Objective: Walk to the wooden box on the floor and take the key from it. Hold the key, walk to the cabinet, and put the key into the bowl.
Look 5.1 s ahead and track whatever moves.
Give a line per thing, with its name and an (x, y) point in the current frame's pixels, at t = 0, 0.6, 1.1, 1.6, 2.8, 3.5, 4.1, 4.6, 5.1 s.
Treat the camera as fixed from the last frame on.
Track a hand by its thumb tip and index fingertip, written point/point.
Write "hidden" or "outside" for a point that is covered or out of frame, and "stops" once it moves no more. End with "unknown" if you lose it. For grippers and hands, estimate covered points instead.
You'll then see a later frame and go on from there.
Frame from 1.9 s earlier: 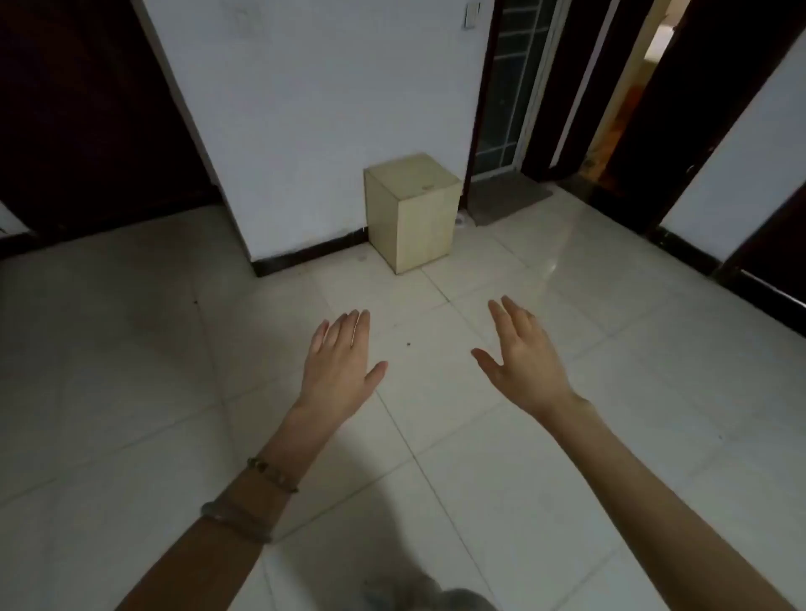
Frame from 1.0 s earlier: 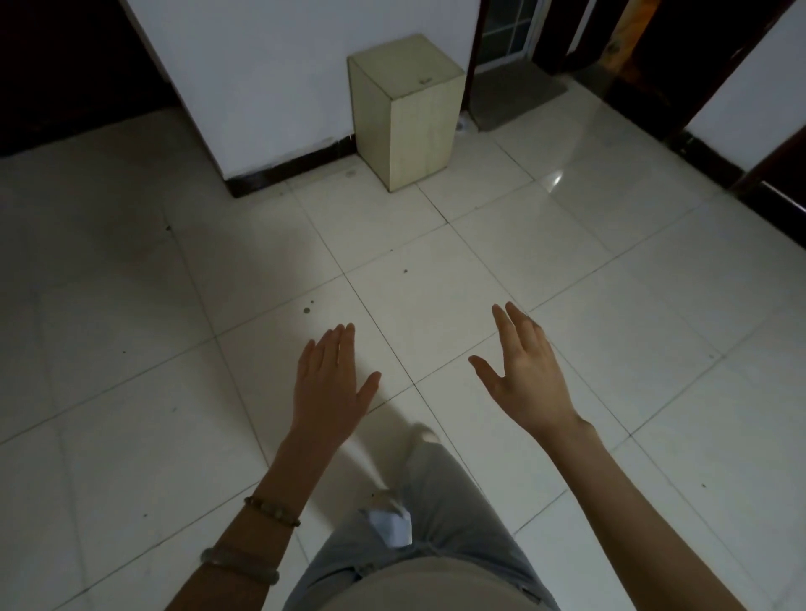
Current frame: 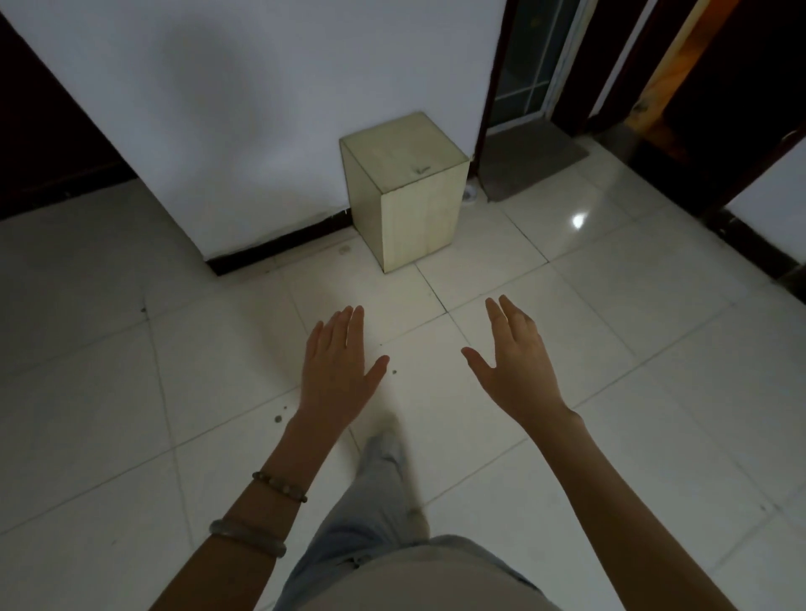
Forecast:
small silver key: (422, 169) (422, 169) (422, 169) (422, 169) (418, 170) (407, 119) (392, 52) (377, 70) (348, 95)
left hand: (382, 357)/(353, 314) (388, 182)/(367, 152) (410, 126)/(390, 102) (428, 84)/(405, 69) (397, 162)/(378, 155) (389, 135)/(369, 129) (374, 73)/(346, 69) (381, 98)/(349, 100) (364, 128)/(334, 136)
right hand: (465, 348)/(491, 300) (451, 164)/(472, 131) (458, 108)/(472, 82) (465, 76)/(465, 61) (421, 159)/(420, 159) (418, 122)/(418, 124) (391, 30)/(393, 29) (377, 46)/(378, 46) (346, 70)/(347, 72)

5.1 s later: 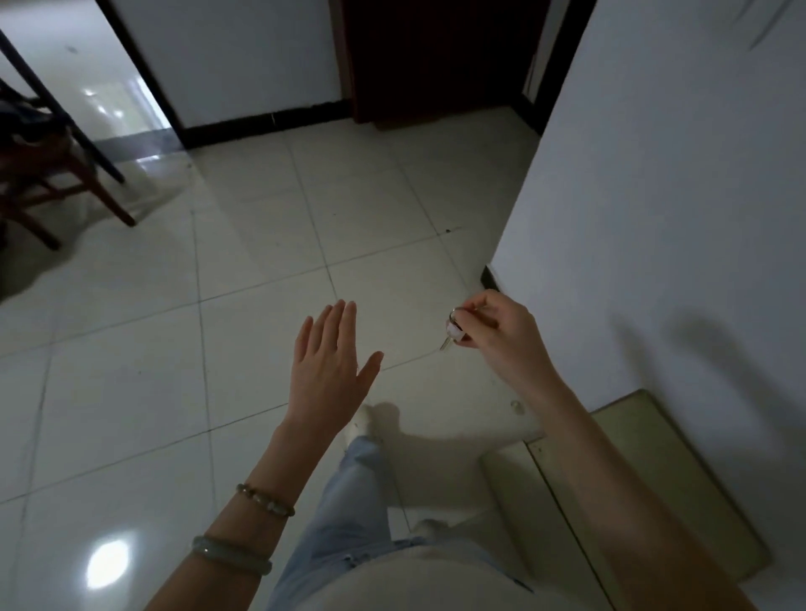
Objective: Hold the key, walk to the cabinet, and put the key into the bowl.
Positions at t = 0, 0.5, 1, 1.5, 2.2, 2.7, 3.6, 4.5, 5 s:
small silver key: (452, 331) (385, 202) (358, 123) (379, 49) outside outside outside outside outside
left hand: (379, 351)/(347, 305) (325, 224)/(299, 189) (307, 144)/(287, 115) (336, 72)/(321, 49) (375, 17)/outside outside outside outside outside
right hand: (456, 315)/(458, 320) (388, 189)/(388, 190) (362, 109)/(363, 114) (385, 41)/(383, 37) outside outside outside outside outside

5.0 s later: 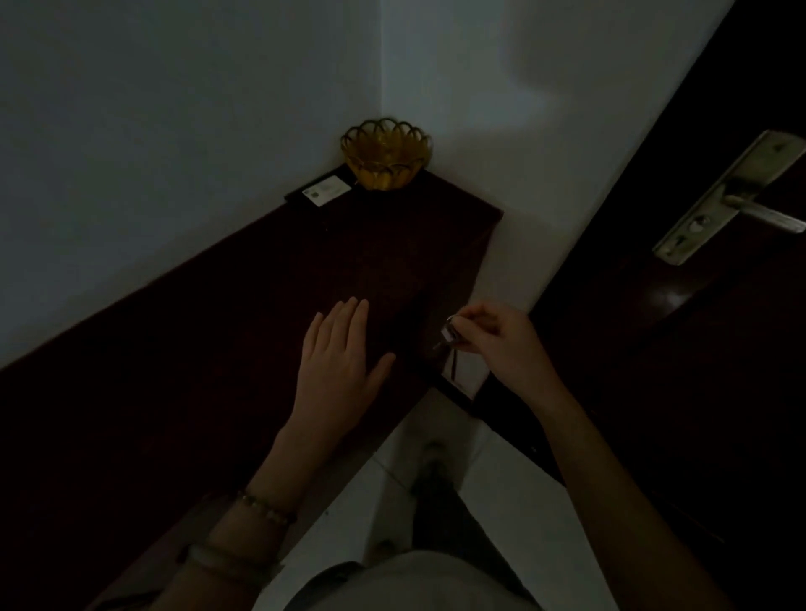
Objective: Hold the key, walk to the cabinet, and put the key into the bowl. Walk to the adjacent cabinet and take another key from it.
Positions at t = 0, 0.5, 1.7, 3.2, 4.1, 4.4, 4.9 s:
small silver key: (447, 335) (450, 197) (389, 164) hidden hidden hidden hidden
left hand: (388, 354)/(359, 304) (402, 235)/(372, 196) (367, 191)/(334, 165) (685, 274)/(696, 232) outside unknown
right hand: (451, 318)/(449, 321) (451, 187)/(451, 184) (390, 150)/(381, 151) (715, 303)/(764, 269) outside unknown

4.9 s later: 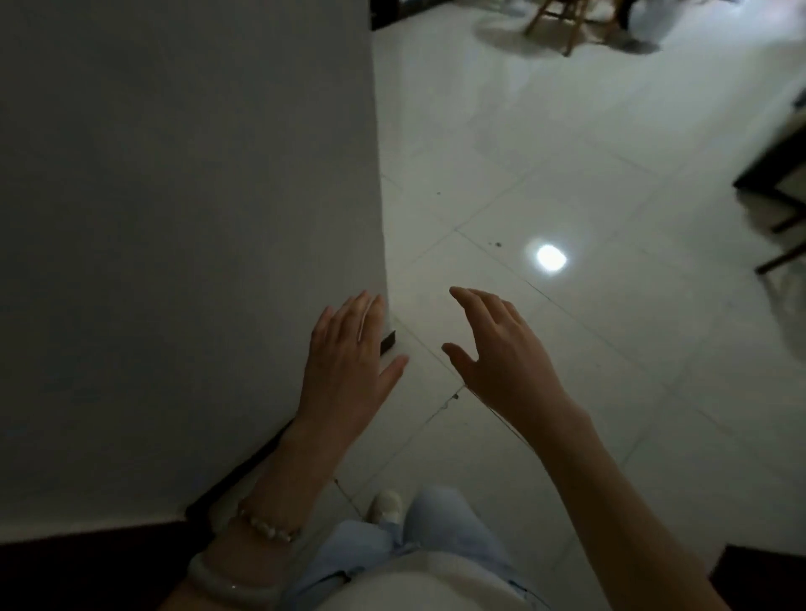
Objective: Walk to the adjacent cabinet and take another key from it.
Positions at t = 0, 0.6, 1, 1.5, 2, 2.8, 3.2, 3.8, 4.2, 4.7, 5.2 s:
left hand: (402, 358)/(373, 300) (614, 308)/(620, 251) (775, 269)/(789, 217) outside outside outside outside outside outside outside outside
right hand: (443, 343)/(455, 284) (669, 320)/(715, 281) outside outside outside outside outside outside outside outside outside

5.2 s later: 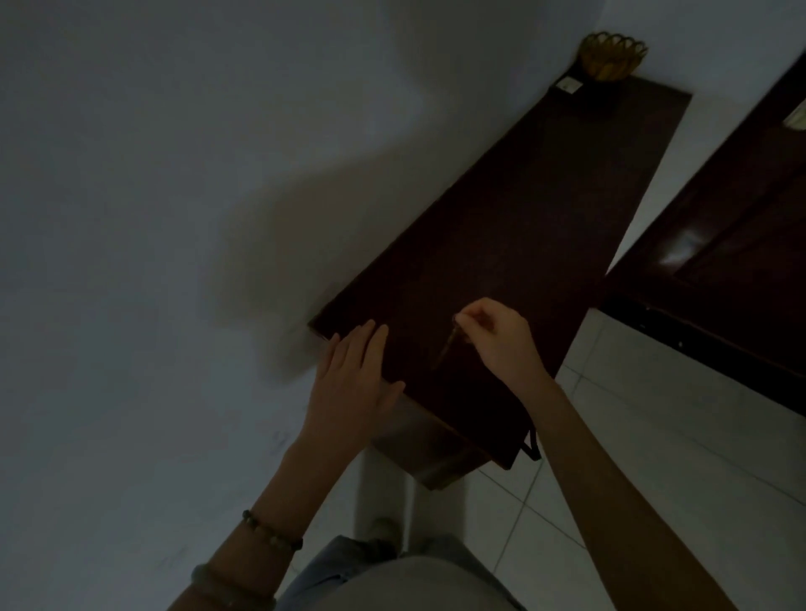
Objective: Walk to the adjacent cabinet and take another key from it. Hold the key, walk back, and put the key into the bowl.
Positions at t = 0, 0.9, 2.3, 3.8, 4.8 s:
brass-colored key with ring: (451, 340) (735, 487) outside (717, 68) (608, 59)
left hand: (400, 381)/(380, 326) (630, 484)/(627, 411) outside (696, 87)/(679, 58) (628, 64)/(609, 44)
right hand: (459, 316)/(456, 318) (780, 462)/(776, 466) outside (724, 47)/(723, 48) (609, 40)/(608, 44)

